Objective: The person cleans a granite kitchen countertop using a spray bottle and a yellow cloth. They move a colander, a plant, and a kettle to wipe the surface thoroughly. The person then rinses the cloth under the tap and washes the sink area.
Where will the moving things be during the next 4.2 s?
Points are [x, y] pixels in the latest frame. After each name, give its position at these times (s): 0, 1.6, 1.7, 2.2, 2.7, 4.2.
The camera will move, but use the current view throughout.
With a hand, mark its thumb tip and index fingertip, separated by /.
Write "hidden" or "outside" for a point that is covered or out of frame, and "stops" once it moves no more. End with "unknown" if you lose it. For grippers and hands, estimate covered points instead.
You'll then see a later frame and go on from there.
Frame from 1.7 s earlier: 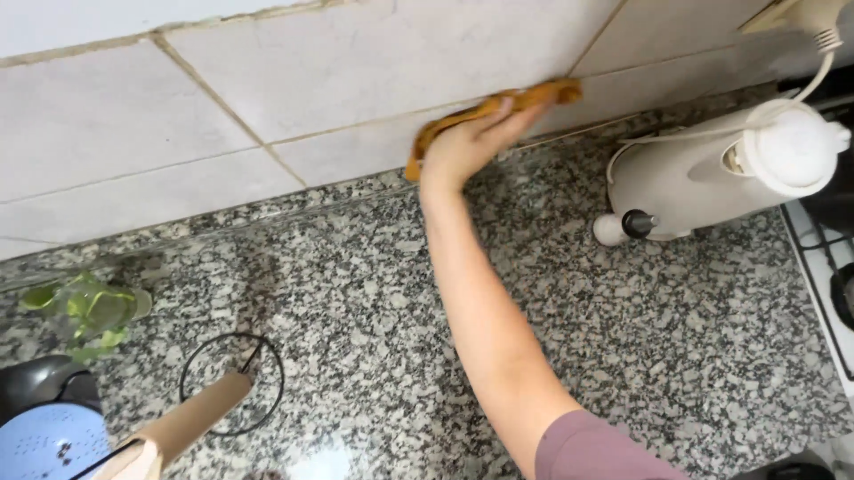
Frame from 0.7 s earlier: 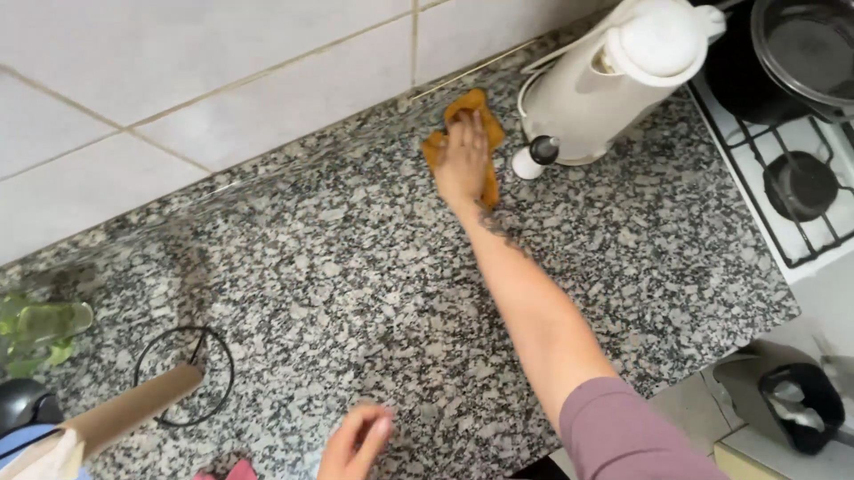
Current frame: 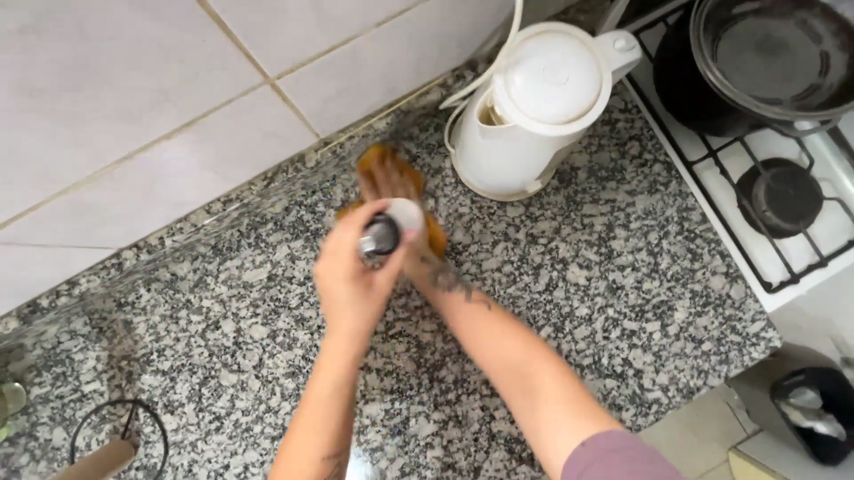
orange-yellow cloth: [391, 191] outside outside outside [375, 315] [484, 231]
salt shaker with black top: [390, 229] [230, 361] stops
white electric kettle: [534, 109] [534, 109] [534, 109] [534, 109] [534, 109] [419, 353]
left hand: [408, 237]/[384, 202] outside outside outside outside [492, 383]/[446, 309]
right hand: [355, 212]/[362, 172] outside outside outside [335, 328]/[329, 291] [458, 258]/[431, 234]

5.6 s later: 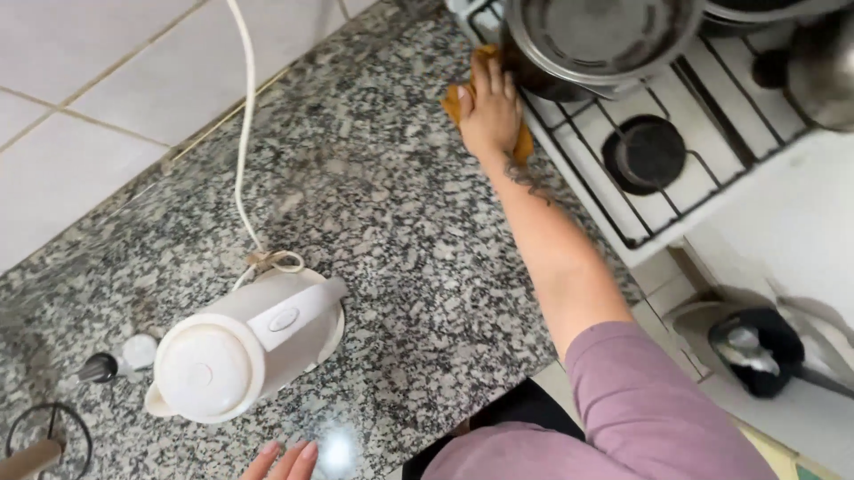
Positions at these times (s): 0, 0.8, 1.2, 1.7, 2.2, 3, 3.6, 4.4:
orange-yellow cloth: [486, 107] [408, 366] [580, 247] [502, 286] [477, 370] [497, 100] [534, 165] [261, 470]
white electric kettle: [247, 344] [247, 344] [247, 344] [247, 344] [257, 325] [376, 66] [382, 94] [382, 94]
left hand: [345, 465]/[304, 431] outside outside [246, 463]/[121, 440] [277, 383]/[129, 351] [412, 71]/[306, 8] [405, 339]/[364, 315] unknown
right hand: [465, 89]/[476, 59] [371, 381]/[358, 348] [548, 225]/[559, 196] [466, 279]/[466, 249] [451, 378]/[446, 345] [458, 93]/[462, 60] [497, 155]/[510, 121] outside/[207, 465]

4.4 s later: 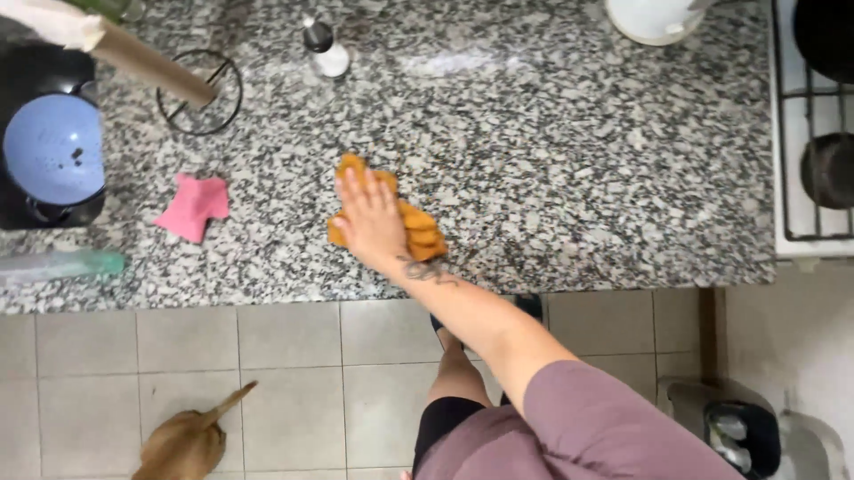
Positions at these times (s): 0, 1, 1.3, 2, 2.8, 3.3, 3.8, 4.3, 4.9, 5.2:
orange-yellow cloth: [383, 216] [774, 278] [670, 276] [335, 267] [709, 123] [743, 93] [509, 144] [605, 112] [536, 24] [541, 19]
salt shaker with black top: [324, 48] [324, 48] [324, 48] [324, 48] outside outside outside outside outside outside
right hand: [338, 219]/[343, 181] [739, 299]/[734, 266] [638, 302]/[614, 276] [304, 308]/[280, 281] [676, 101]/[701, 71] [712, 69]/[740, 40] [469, 135]/[471, 104] [605, 83]/[624, 65] outside outside

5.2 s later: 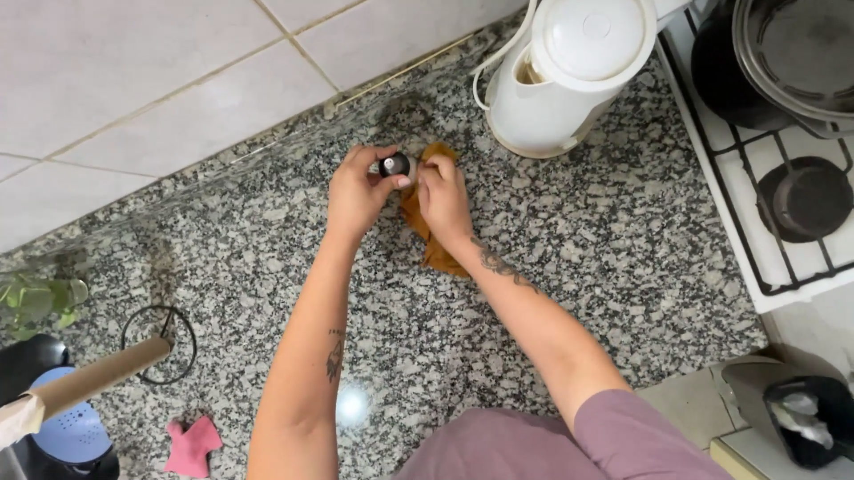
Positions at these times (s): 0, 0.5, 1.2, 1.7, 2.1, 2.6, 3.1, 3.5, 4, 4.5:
orange-yellow cloth: [430, 211] [417, 212] [423, 214] [404, 216] [408, 221] [411, 221] [403, 225] [396, 233] [403, 233] [399, 240]
salt shaker with black top: [396, 167] [397, 172] [389, 182] [388, 178] [387, 184] [381, 195] [382, 195] [381, 191] [374, 196] [373, 201]
left hand: [410, 181]/[394, 155] [410, 181]/[392, 155] [403, 188]/[368, 157] [388, 189]/[385, 163] [391, 189]/[384, 164] [384, 203]/[380, 172] [386, 204]/[375, 179] [393, 196]/[367, 181] [388, 203]/[365, 169] [392, 203]/[363, 181]
right hand: [424, 180]/[421, 181] [422, 181]/[414, 181] [419, 183]/[412, 175] [411, 183]/[403, 175] [413, 184]/[406, 174] [409, 189]/[400, 181] [408, 190]/[396, 182] [403, 198]/[398, 187] [405, 195]/[398, 187] [400, 202]/[392, 196]

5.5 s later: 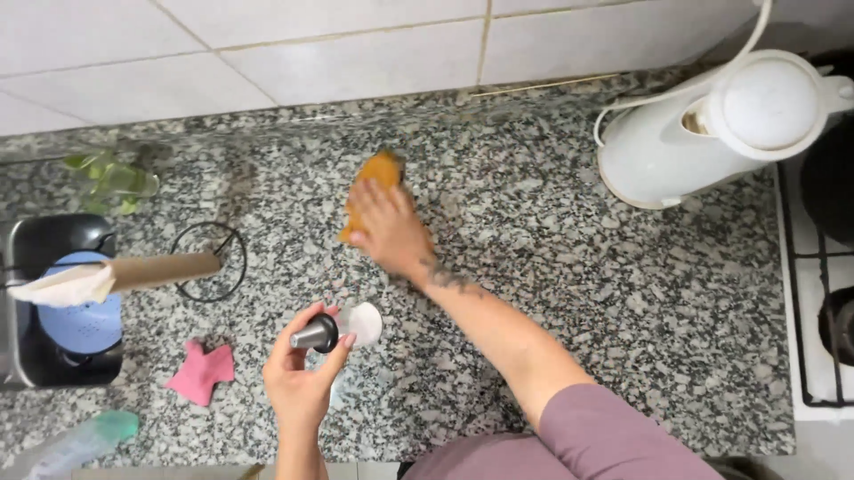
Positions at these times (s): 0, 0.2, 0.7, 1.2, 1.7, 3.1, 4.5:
orange-yellow cloth: [374, 195] [347, 320] [365, 327] [365, 327] [365, 327] [228, 418] [674, 400]
salt shaker with black top: [339, 328] [320, 367] [430, 394] [524, 233] [535, 158] stops
wire paper towel holder with cardboard roll: [163, 269] [163, 269] [163, 269] [163, 269] [409, 146] [454, 158] [454, 158]
small pink cloth: [201, 372] [201, 372] [201, 372] [201, 372] [201, 372] outside outside
left hand: [352, 339]/[320, 308] [334, 382]/[301, 350] [428, 435]/[411, 421] [179, 302]/[101, 317] [421, 167]/[396, 136] outside outside
right hand: [354, 239]/[356, 198] [357, 369]/[324, 332] [428, 431]/[428, 387] [487, 266]/[491, 239] [509, 176]/[538, 147] [166, 474]/[156, 442] [642, 407]/[676, 396]

